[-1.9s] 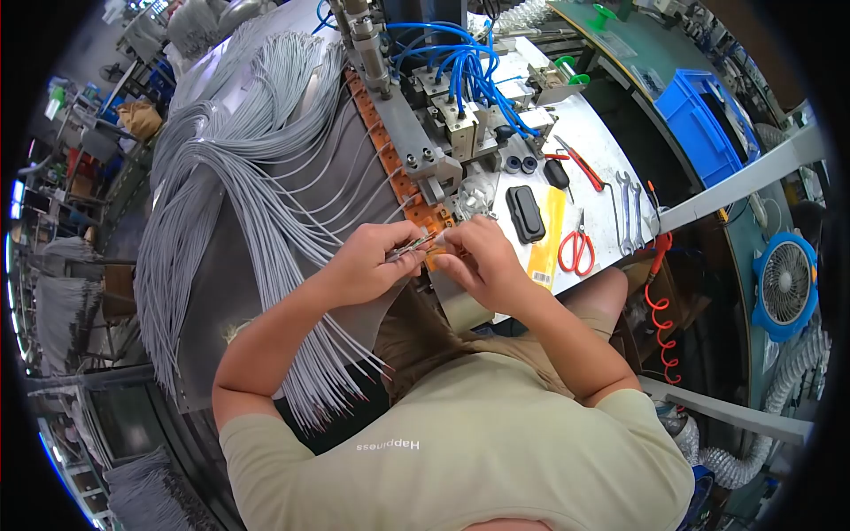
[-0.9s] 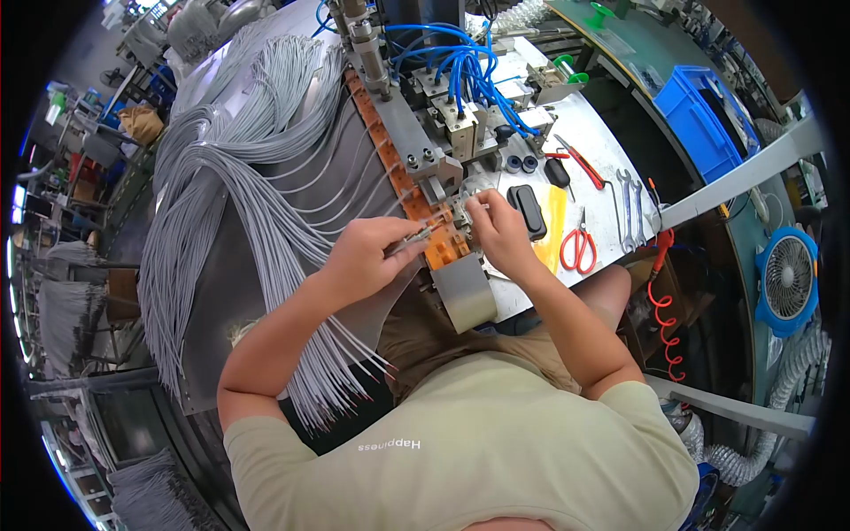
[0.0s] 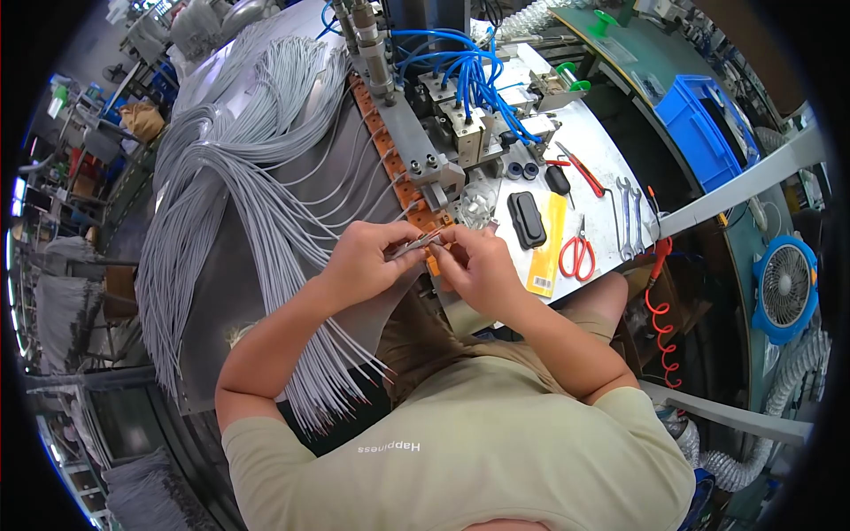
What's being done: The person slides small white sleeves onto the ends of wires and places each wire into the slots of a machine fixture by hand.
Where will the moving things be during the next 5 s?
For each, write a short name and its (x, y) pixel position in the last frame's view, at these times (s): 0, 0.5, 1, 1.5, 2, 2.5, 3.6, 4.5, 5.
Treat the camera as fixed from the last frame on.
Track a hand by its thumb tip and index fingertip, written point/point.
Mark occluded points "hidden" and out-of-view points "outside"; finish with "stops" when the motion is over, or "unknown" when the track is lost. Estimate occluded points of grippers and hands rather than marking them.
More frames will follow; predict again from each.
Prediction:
grey wire with white sleeve: (425, 239) (426, 245) (435, 230) (409, 208) (409, 208) hidden hidden hidden hidden
left hand: (416, 253)/(415, 238) (412, 235)/(418, 222) (416, 259)/(430, 244) (422, 252)/(427, 241) (419, 253)/(419, 240) (418, 258)/(426, 249) (419, 246)/(422, 240) (411, 252)/(417, 238) (415, 258)/(419, 252)
right hand: (436, 253)/(437, 241) (442, 237)/(451, 231) (458, 216)/(463, 222) (462, 240)/(466, 234) (439, 248)/(439, 241) (436, 253)/(440, 242) (468, 226)/(471, 227) (436, 246)/(434, 241) (434, 253)/(439, 242)

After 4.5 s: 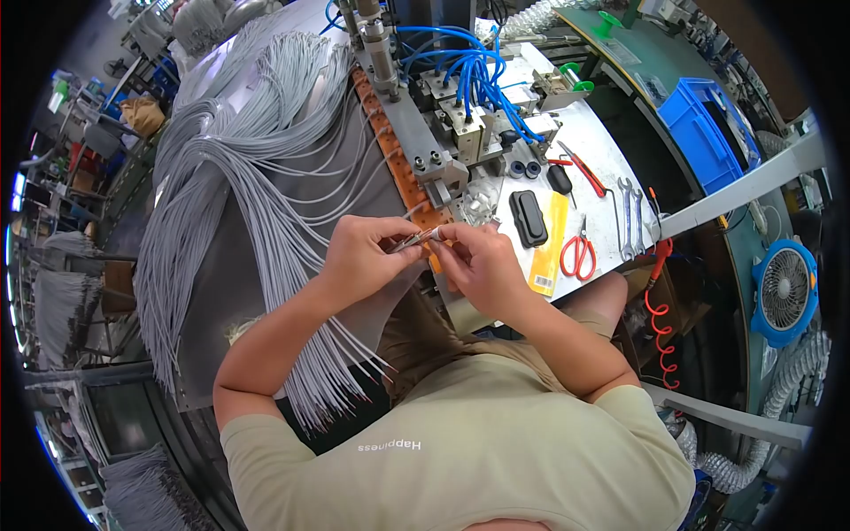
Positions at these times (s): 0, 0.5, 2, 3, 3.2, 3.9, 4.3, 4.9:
grey wire with white sleeve: (425, 235) (431, 243) (413, 210) hidden hidden hidden hidden hidden
grey wire with white sleeve: hidden hidden (431, 237) (431, 234) (434, 219) (410, 203) stops
right hand: (438, 243)/(437, 239) (436, 250)/(442, 240) (441, 249)/(445, 242) (438, 236)/(450, 229) (465, 207)/(476, 215) (469, 206)/(472, 217) (442, 244)/(441, 235) (435, 241)/(435, 241)

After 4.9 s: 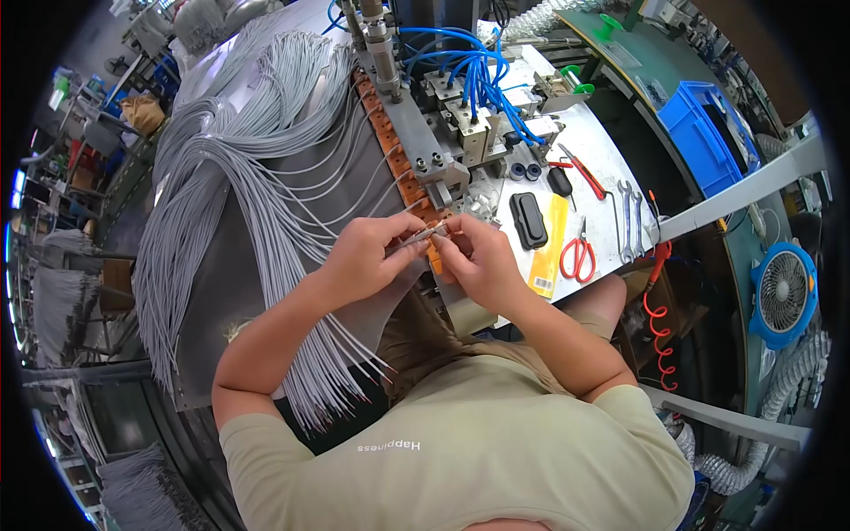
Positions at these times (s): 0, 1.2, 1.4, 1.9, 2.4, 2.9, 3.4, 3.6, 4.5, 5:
bunch of grey wires: (410, 239) (414, 255) (413, 247) (411, 246) (414, 248) (404, 228) (412, 255) (413, 256) (404, 239) (407, 246)
grey wire with white sleeve: (430, 231) (439, 230) (411, 209) (411, 209) hidden hidden hidden hidden hidden hidden
grey wire with white sleeve: hidden hidden hidden (432, 240) (434, 240) (431, 234) (440, 228) (441, 227) (412, 206) hidden
left hand: (414, 244)/(421, 233) (417, 263)/(425, 243) (420, 253)/(427, 235) (425, 251)/(426, 238) (421, 253)/(424, 240) (418, 243)/(422, 226) (420, 256)/(432, 242) stops
right hand: (437, 242)/(437, 242) (462, 206)/(467, 218) (474, 204)/(476, 215) (445, 252)/(447, 245) (442, 250)/(442, 245) (448, 229)/(460, 225) (460, 209)/(467, 217) (461, 210)/(466, 219) (440, 252)/(439, 241) (437, 250)/(441, 246)

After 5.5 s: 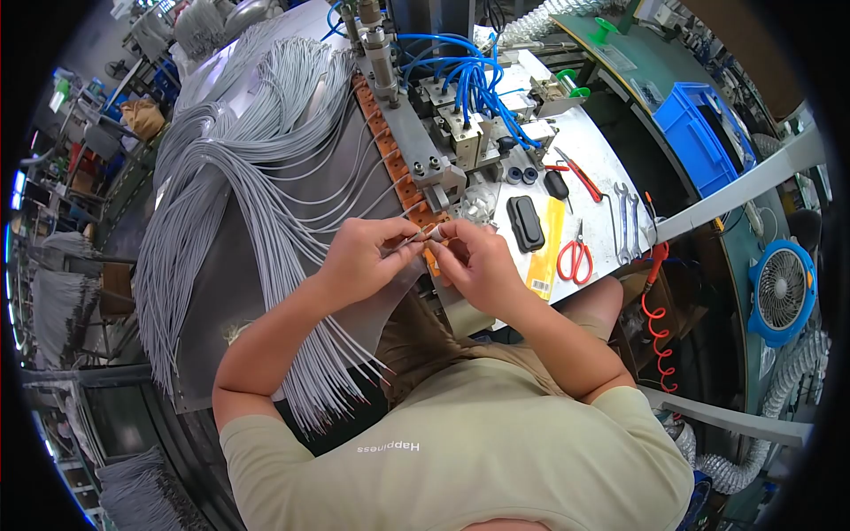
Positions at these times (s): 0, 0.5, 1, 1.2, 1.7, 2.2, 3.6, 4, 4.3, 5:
grey wire with white sleeve: (424, 236) (425, 238) (425, 235) (429, 232) (439, 231) (434, 232) (405, 209) stops
left hand: (415, 250)/(418, 235) (416, 253)/(418, 242) (415, 246)/(422, 228) (416, 268)/(429, 250) (416, 260)/(429, 244) (403, 246)/(413, 235) (415, 252)/(420, 239) stops
right hand: (433, 247)/(437, 243) (432, 249)/(436, 243) (442, 227)/(452, 227) (459, 217)/(466, 226) (461, 215)/(466, 222) (461, 218)/(468, 224) (438, 253)/(441, 244) stops

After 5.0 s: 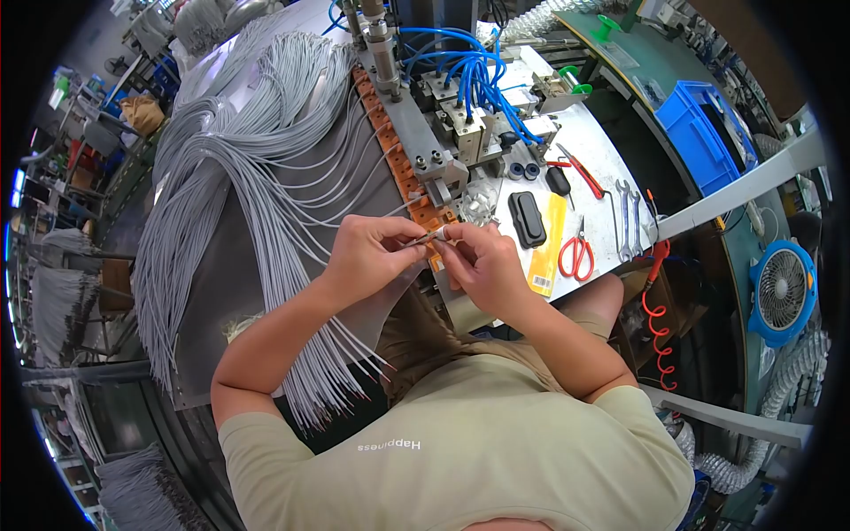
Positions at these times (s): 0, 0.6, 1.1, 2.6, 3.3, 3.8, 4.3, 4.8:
grey wire with white sleeve: (429, 236) (431, 241) (436, 223) (437, 224) (437, 225) (412, 202) stops
left hand: (421, 248)/(425, 234) (420, 250)/(426, 247) (420, 255)/(432, 240) (406, 240)/(411, 233) (407, 239)/(411, 232) (421, 240)/(427, 228) stops
right hand: (439, 246)/(442, 239) (441, 250)/(449, 242) (468, 210)/(474, 218) (462, 207)/(469, 217) (461, 208)/(465, 216) (471, 245)/(480, 247) (447, 246)/(450, 237) (445, 240)/(446, 234)

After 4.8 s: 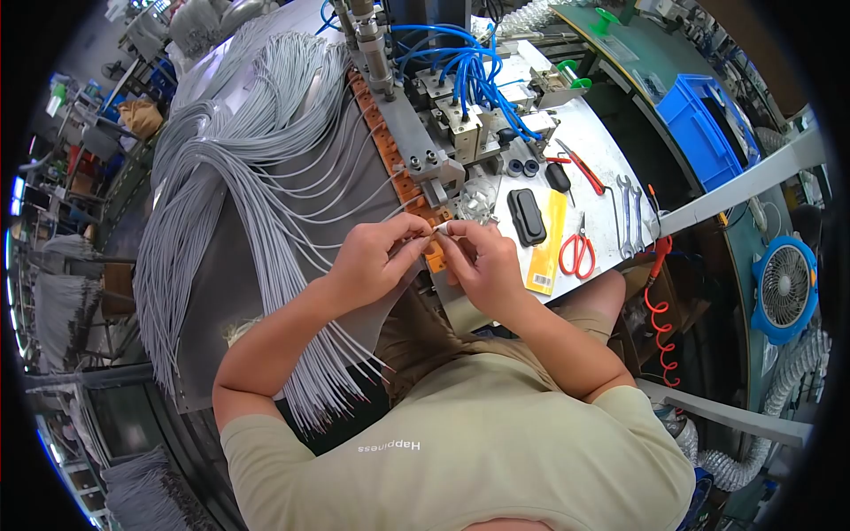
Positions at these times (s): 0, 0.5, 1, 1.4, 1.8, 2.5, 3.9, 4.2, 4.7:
grey wire with white sleeve: (434, 230) (434, 234) (435, 242) (437, 226) (439, 225) (407, 205) (407, 205) hidden hidden
left hand: (420, 242)/(425, 233) (426, 247)/(427, 236) (427, 255)/(433, 248) (419, 255)/(431, 238) (420, 251)/(432, 233) (422, 245)/(426, 234) (421, 250)/(424, 241) (417, 250)/(422, 247) (410, 239)/(413, 228)
right hand: (442, 242)/(442, 235) (438, 243)/(440, 240) (444, 239)/(451, 235) (458, 210)/(465, 217) (459, 207)/(462, 216) (446, 246)/(446, 238) (441, 248)/(443, 241) (438, 253)/(444, 241) (460, 211)/(464, 217)

